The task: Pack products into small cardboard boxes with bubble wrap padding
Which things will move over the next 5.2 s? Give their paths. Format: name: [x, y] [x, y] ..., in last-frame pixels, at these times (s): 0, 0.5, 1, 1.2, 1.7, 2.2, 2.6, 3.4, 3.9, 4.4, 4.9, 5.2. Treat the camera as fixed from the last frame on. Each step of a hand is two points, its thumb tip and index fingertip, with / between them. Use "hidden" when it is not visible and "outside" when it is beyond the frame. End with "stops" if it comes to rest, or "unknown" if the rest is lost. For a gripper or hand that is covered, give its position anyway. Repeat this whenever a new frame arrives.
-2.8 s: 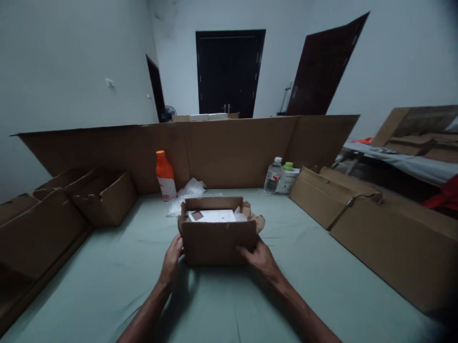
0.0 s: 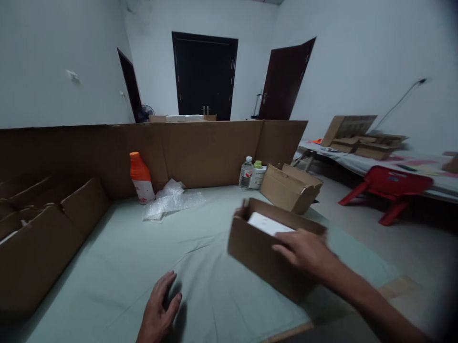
open cardboard box with white product carton: [276, 250] [186, 255] [170, 219] [169, 219] [170, 217] [164, 220] stops
long bubble wrap strip: [190, 200] [190, 200] [198, 201] [201, 202] [210, 204] [232, 256] [210, 279] [210, 288] [206, 291] [205, 284] [209, 296] [211, 315]
left hand: [177, 293]/[176, 276] [152, 296]/[145, 274] [152, 243]/[145, 236] [152, 244]/[146, 240] [152, 243]/[147, 240] [176, 300]/[182, 267] [197, 311]/[197, 292] [195, 336]/[206, 312] [195, 340]/[205, 309] [193, 313]/[194, 286] [198, 290]/[194, 269] [199, 311]/[196, 278]
right hand: [273, 246]/[278, 251] [236, 233]/[231, 231] [205, 217]/[193, 224] [201, 208]/[200, 212] [211, 206]/[210, 210] [225, 307]/[215, 309] [228, 311]/[219, 296] [218, 323]/[212, 324] [218, 328]/[208, 321] [213, 307]/[205, 303] [217, 289]/[215, 280] [220, 303]/[215, 297]

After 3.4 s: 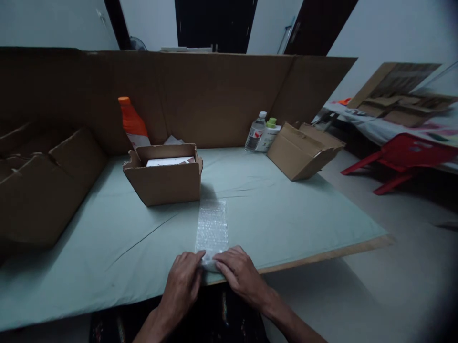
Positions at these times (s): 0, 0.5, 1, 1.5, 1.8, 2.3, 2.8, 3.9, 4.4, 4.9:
open cardboard box with white product carton: [166, 175] [166, 175] [166, 175] [166, 175] [166, 175] [166, 175] [175, 178] [173, 175] [190, 177] [143, 196]
long bubble wrap strip: [212, 235] [208, 238] [207, 233] [211, 241] [212, 254] [213, 198] [157, 164] [149, 167] stops
left hand: [197, 268]/[207, 252] [197, 270]/[207, 250] [196, 252]/[197, 234] [200, 237]/[197, 220] [201, 251]/[199, 228] [141, 197]/[131, 187] [152, 197]/[145, 187] [146, 194]/[144, 185] [165, 202]/[160, 189] unknown
right hand: [218, 261]/[212, 261] [217, 264]/[209, 259] [214, 249]/[207, 246] [217, 237]/[217, 230] [220, 247]/[216, 242] [217, 192]/[216, 187] [156, 154]/[159, 156] [182, 148]/[182, 147] [204, 178]/[209, 170] [162, 187]/[164, 169]

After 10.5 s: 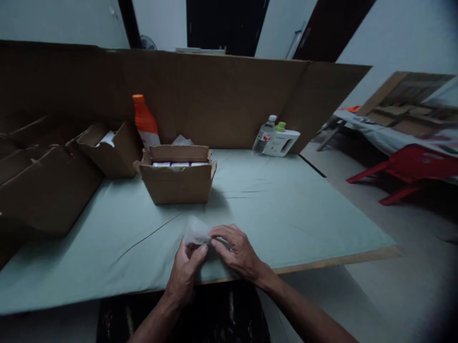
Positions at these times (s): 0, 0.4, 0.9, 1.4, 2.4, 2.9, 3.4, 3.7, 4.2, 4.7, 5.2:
open cardboard box with purple-edged tissue packs: [179, 175] [179, 175] [179, 175] [179, 175] [179, 175] [179, 185] stops
bubble wrap sheet: [198, 233] [181, 247] [190, 238] [180, 251] [185, 239] [185, 239] [187, 249] [180, 225] [181, 175] [183, 181] [186, 182]
left hand: [205, 243]/[202, 229] [186, 248]/[189, 234] [171, 242]/[175, 243] [164, 250]/[167, 239] [141, 232]/[141, 221] [160, 205]/[151, 193] [158, 253]/[157, 252] [130, 238]/[129, 231] [148, 173]/[153, 173] [150, 177]/[156, 178] [179, 171]/[165, 184]
right hand: [214, 238]/[209, 238] [195, 249]/[192, 250] [219, 218]/[220, 217] [199, 231]/[197, 231] [232, 220]/[230, 215] [212, 199]/[210, 193] [214, 241]/[214, 238] [229, 220]/[230, 219] [213, 172]/[211, 172] [212, 175]/[214, 174] [209, 171]/[201, 176]

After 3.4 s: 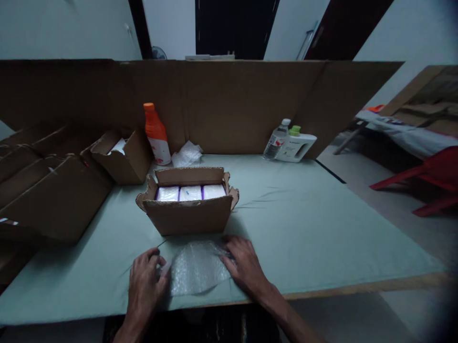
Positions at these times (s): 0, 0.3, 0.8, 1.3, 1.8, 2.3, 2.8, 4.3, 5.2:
open cardboard box with purple-edged tissue packs: [190, 203] [190, 203] [190, 203] [190, 203] [190, 203] [192, 200] [171, 217] [92, 195] [92, 195]
bubble wrap sheet: [195, 267] [188, 246] [189, 186] [191, 191] [194, 193] [81, 188] stops
left hand: [164, 268]/[164, 266] [136, 256]/[135, 248] [155, 183]/[160, 183] [158, 188]/[163, 189] [187, 185]/[173, 197] [165, 205]/[159, 193] [144, 249]/[124, 232] [121, 249]/[127, 239] [160, 206]/[163, 202]
right hand: [224, 257]/[224, 253] [242, 240]/[243, 238] [223, 183]/[221, 183] [222, 185]/[223, 184] [219, 183]/[210, 188] [221, 207]/[221, 194] [206, 214]/[204, 203] [137, 275]/[136, 251] [135, 217]/[125, 214]

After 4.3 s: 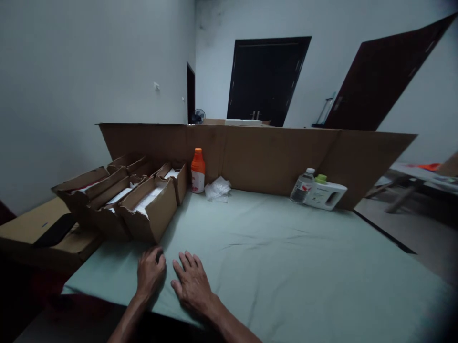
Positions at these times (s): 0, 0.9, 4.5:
left hand: [161, 256]/[164, 250] [192, 228]/[195, 225] [190, 226]/[194, 223]
right hand: [171, 285]/[172, 262] [183, 227]/[175, 224] [192, 166]/[195, 167]

